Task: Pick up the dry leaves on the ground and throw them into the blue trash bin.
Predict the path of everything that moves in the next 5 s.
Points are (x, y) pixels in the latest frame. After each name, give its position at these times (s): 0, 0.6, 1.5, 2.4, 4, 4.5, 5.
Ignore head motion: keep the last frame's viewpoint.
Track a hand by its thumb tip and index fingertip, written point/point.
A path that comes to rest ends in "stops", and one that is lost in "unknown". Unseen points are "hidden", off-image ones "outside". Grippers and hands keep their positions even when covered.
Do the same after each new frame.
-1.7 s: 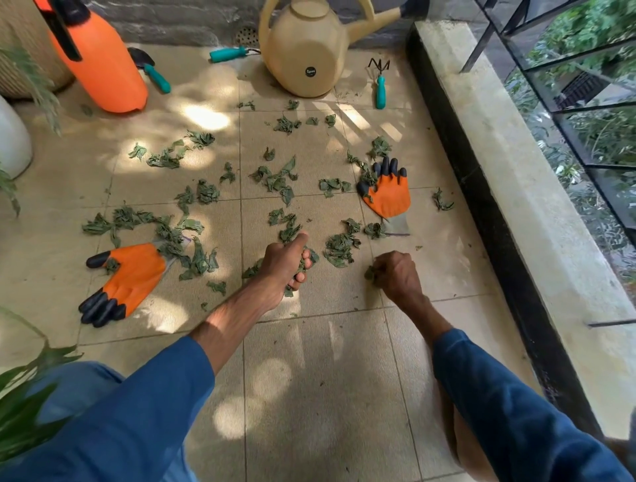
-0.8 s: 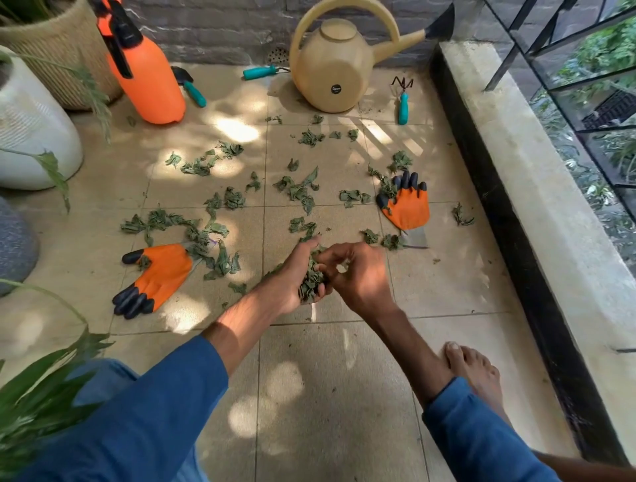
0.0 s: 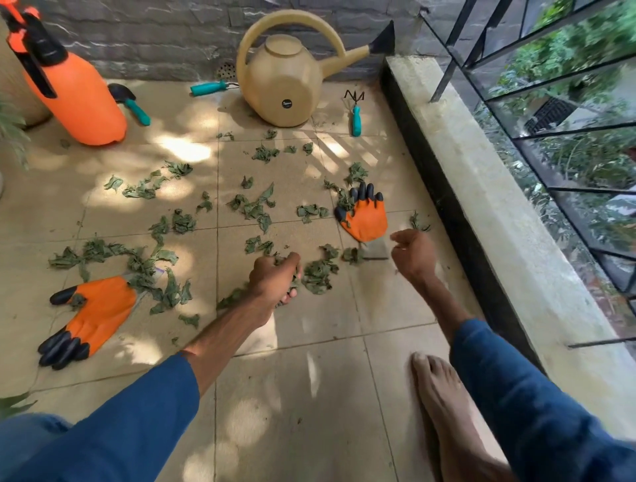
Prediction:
bunch of dry green leaves: (288, 276) (292, 289) (281, 300) (197, 318) (96, 265) (89, 260) (66, 268)
curled dry leaf: (418, 223) (427, 240) (384, 275) hidden hidden hidden hidden
left hand: (297, 263)/(300, 275) (306, 265)/(308, 284) (297, 272)/(298, 288) (194, 271)/(195, 285) (87, 245)/(103, 254) (84, 245)/(101, 250) (56, 249)/(80, 253)
right hand: (398, 252)/(391, 239) (422, 240)/(421, 256) (386, 277)/(384, 277) (191, 294)/(170, 301) (192, 321)/(188, 322) unknown

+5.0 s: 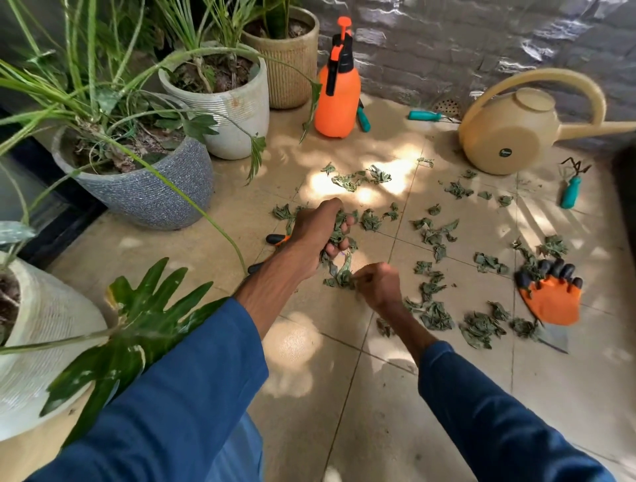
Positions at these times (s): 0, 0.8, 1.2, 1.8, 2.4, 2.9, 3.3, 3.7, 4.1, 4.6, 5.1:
bunch of dry green leaves: (339, 229) (340, 230) (337, 229) (338, 228) (333, 227) (330, 225) (323, 226) stops
small cluster of dry leaves: (341, 276) (341, 276) (341, 276) (350, 289) (347, 294) (348, 294) (331, 283) (334, 277) (336, 272) (339, 264) (339, 278)
left hand: (340, 212)/(353, 222) (343, 212)/(354, 223) (339, 209)/(352, 222) (340, 209)/(352, 220) (337, 210)/(348, 219) (333, 206)/(346, 217) (326, 205)/(339, 217) (323, 208)/(336, 218) (329, 207)/(340, 218) (325, 206)/(337, 215) (325, 205)/(337, 215)
right hand: (358, 280)/(355, 280) (363, 286)/(362, 279) (348, 269)/(346, 266) (361, 278)/(354, 280) (351, 281)/(349, 286) (353, 289)/(348, 289) (339, 284)/(332, 281) unknown

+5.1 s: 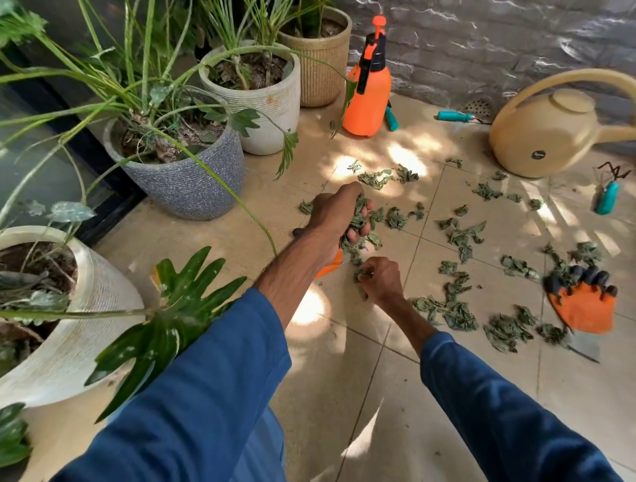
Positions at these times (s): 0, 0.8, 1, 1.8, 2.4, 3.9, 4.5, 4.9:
bunch of dry green leaves: (358, 219) (383, 224) (385, 223) (400, 219) (406, 226) (410, 230) (410, 231) (403, 232)
clump of dry green leaves: (426, 309) (426, 309) (426, 309) (426, 309) (421, 312) (416, 316) (413, 313) (431, 298)
small cluster of dry leaves: (363, 273) (391, 223) hidden hidden hidden hidden hidden hidden
left hand: (359, 198)/(371, 208) (372, 204)/(386, 216) (379, 195)/(393, 218) (404, 199)/(401, 221) (418, 210)/(415, 226) (419, 214)/(415, 231) (418, 217)/(417, 234) (414, 215)/(411, 232)
right hand: (365, 278)/(361, 273) (388, 226)/(395, 211) (392, 225)/(392, 210) (405, 222)/(400, 217) (419, 309)/(422, 292) (428, 311)/(422, 306) (412, 304)/(410, 299) (428, 291)/(434, 285)

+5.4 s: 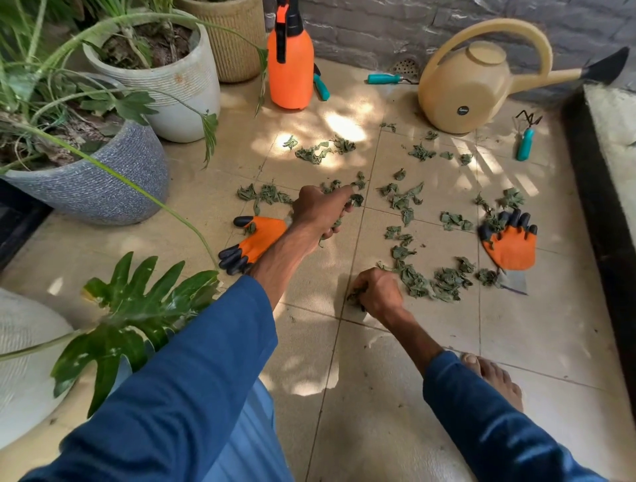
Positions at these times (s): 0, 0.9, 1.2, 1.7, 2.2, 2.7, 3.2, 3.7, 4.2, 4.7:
bunch of dry green leaves: (342, 211) (343, 211) (342, 211) (345, 212) (346, 215) (342, 217) (341, 216) (342, 215) (344, 220) (354, 224)
clump of dry green leaves: (359, 295) (375, 305) (392, 276) (383, 294) (400, 257) (408, 247) (401, 249) (396, 232) (391, 245) (428, 245)
left hand: (350, 191)/(348, 208) (351, 192)/(349, 208) (348, 192)/(347, 208) (352, 194)/(349, 209) (352, 195)/(347, 209) (350, 196)/(349, 211) (348, 195)/(348, 211) (349, 195)/(349, 211) (352, 197)/(352, 212) (362, 201)/(362, 216)
right hand: (365, 296)/(354, 289) (383, 306)/(375, 296) (398, 276)/(391, 267) (393, 288)/(387, 287) (400, 256)/(397, 249) (411, 247)/(409, 238) (410, 251)/(402, 243) (395, 231)/(393, 221) (396, 245)/(390, 235) (427, 243)/(425, 230)

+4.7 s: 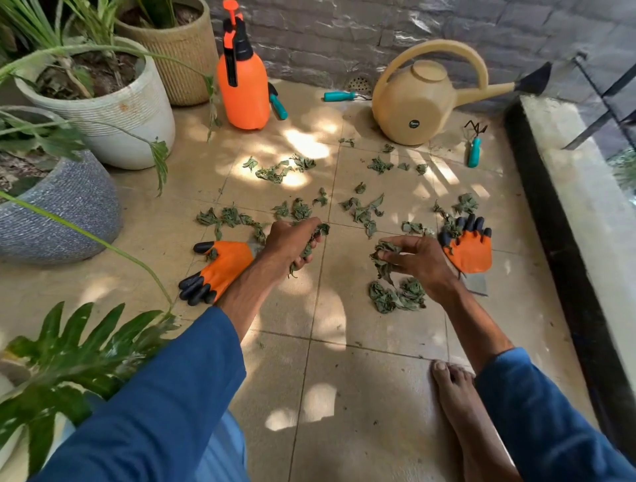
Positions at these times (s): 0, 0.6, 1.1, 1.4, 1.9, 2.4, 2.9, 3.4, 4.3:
bunch of dry green leaves: (311, 244) (323, 246) (324, 247) (325, 244) (327, 244) (322, 244) (325, 244) (329, 246) (316, 251)
clump of dry green leaves: (385, 260) (401, 310) (394, 315) (378, 331) (361, 339) (381, 323) (391, 307) (396, 326) (369, 279)
left hand: (317, 221)/(318, 236) (330, 226)/(329, 239) (331, 227)/(330, 241) (331, 225)/(332, 238) (336, 225)/(336, 238) (329, 225)/(330, 237) (334, 225)/(333, 239) (338, 226)/(338, 240) (326, 230)/(326, 244)
right hand: (385, 257)/(383, 243) (399, 314)/(401, 298) (393, 320)/(389, 309) (383, 337)/(377, 324) (366, 338)/(358, 336) (384, 328)/(374, 308) (398, 315)/(389, 304) (411, 338)/(396, 318) (374, 282)/(368, 273)

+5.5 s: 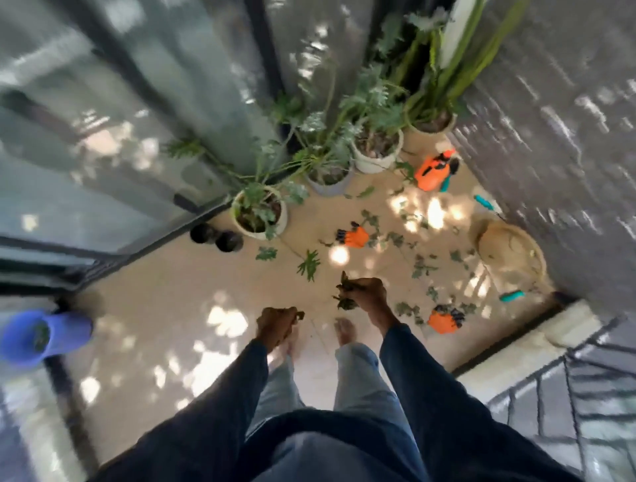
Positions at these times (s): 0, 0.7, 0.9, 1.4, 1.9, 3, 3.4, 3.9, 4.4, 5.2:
bunch of dry green leaves: (295, 318) (181, 438) (127, 479) outside outside (28, 342) (28, 342) (28, 342) (28, 342) hidden
clump of dry green leaves: (346, 292) (181, 378) (110, 418) outside outside (27, 340) (27, 340) (27, 340) (27, 340) hidden
left hand: (300, 314)/(299, 326) (154, 449)/(160, 453) outside outside outside outside outside outside outside (188, 380)/(185, 389)
right hand: (340, 296)/(344, 293) (180, 396)/(178, 382) (108, 432)/(105, 421) outside outside (13, 339)/(28, 330) (8, 336)/(11, 334) outside outside (234, 391)/(230, 384)

